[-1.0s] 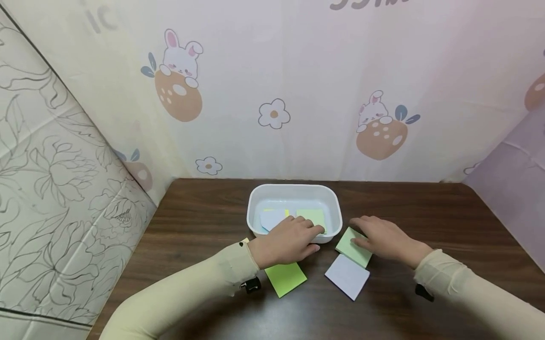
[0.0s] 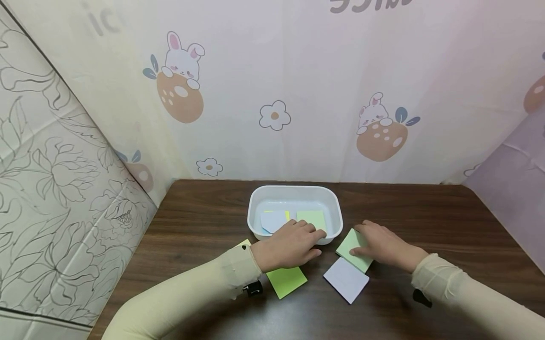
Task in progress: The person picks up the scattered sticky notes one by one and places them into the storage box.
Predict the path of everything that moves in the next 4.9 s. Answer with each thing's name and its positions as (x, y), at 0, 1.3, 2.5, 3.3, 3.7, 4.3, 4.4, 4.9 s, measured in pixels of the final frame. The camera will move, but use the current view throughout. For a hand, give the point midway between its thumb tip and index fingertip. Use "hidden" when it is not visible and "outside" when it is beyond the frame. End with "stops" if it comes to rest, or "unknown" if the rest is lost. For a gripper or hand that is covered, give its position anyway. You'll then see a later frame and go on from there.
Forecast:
pale green sticky note pad: (356, 250) (365, 240) (368, 229) (364, 225) (359, 225) (351, 224) (349, 224) (345, 222)
left hand: (330, 247) (337, 242) (338, 234) (333, 233) (330, 232) (326, 230) (326, 230) (322, 229)
right hand: (362, 243) (371, 228) (375, 217) (370, 213) (365, 212) (357, 212) (356, 211) (352, 210)

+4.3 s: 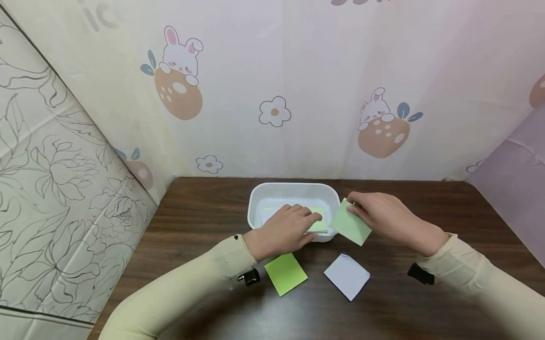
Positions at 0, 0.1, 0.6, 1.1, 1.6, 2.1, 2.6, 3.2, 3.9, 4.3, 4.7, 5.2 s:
pale green sticky note pad: (352, 222) (350, 222) (346, 220) (341, 220) (335, 216) (331, 214) (327, 213) (321, 213) (315, 211) (315, 212) (315, 215) (314, 217)
left hand: (327, 228) (326, 228) (322, 227) (319, 225) (316, 224) (311, 221) (308, 220) (304, 218) (300, 216) stops
right hand: (358, 210) (357, 209) (353, 208) (349, 206) (342, 202) (338, 200) (334, 199) (329, 199) (325, 198) (323, 201) (320, 204) (318, 206)

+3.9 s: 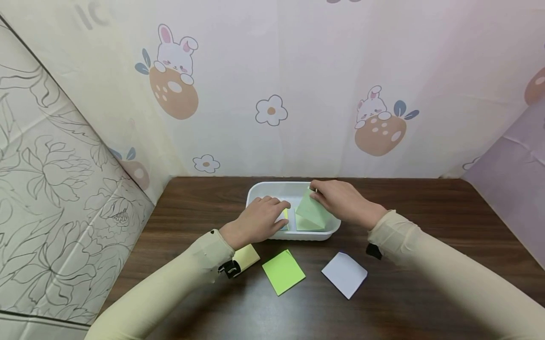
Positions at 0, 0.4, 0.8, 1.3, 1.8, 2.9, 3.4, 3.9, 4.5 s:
right hand: (322, 197) (320, 200) (317, 203) (315, 205) (315, 208) stops

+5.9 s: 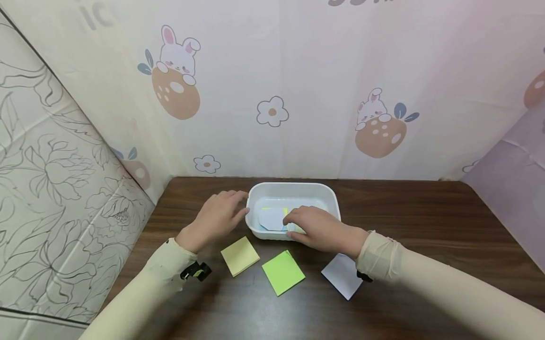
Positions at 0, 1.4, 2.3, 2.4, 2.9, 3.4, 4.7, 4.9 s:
yellow sticky note pad: (240, 256) (242, 256) (241, 253) (240, 254) (238, 254) (237, 252) (241, 242) (242, 240)
left hand: (256, 206) (248, 252) (245, 244) (244, 245) (244, 246) (241, 244) (245, 234) (245, 231)
right hand: (294, 231) (285, 259) (286, 259) (286, 259) (286, 258) (280, 258) (279, 251) (280, 250)

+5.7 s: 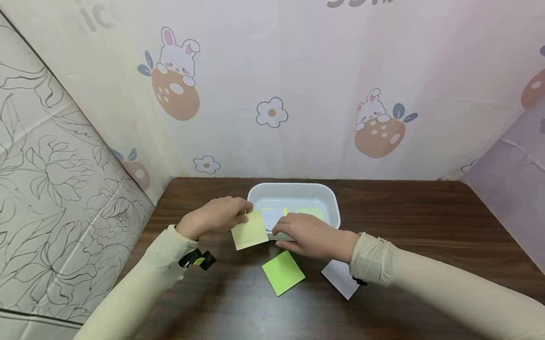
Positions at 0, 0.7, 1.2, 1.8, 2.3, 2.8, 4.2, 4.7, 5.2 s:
yellow sticky note pad: (249, 230) (255, 220) (265, 209) (269, 206) (274, 209) (276, 215) (278, 217) stops
left hand: (253, 223) (261, 212) (268, 202) (275, 196) (280, 203) (284, 210) (287, 213) (288, 211) (290, 210)
right hand: (284, 243) (290, 236) (295, 230) (298, 225) (301, 225) (301, 229) (302, 225) stops

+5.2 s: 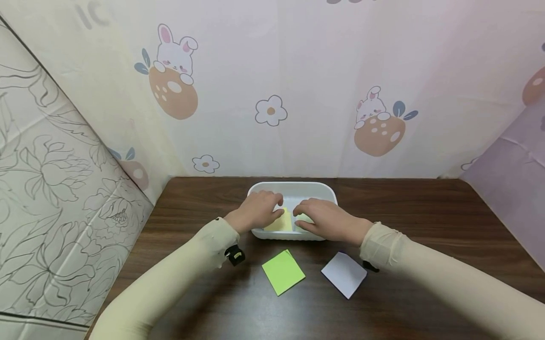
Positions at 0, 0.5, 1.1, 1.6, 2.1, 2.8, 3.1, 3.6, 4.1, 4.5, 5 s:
left hand: (290, 209) (292, 212) (296, 216) (300, 222) (304, 230) (314, 242) (317, 250) (322, 264) (324, 268) stops
right hand: (303, 221) (307, 223) (310, 227) (316, 233) (323, 243) (337, 259) (341, 261) (346, 270) (349, 274) (352, 276) (349, 266)

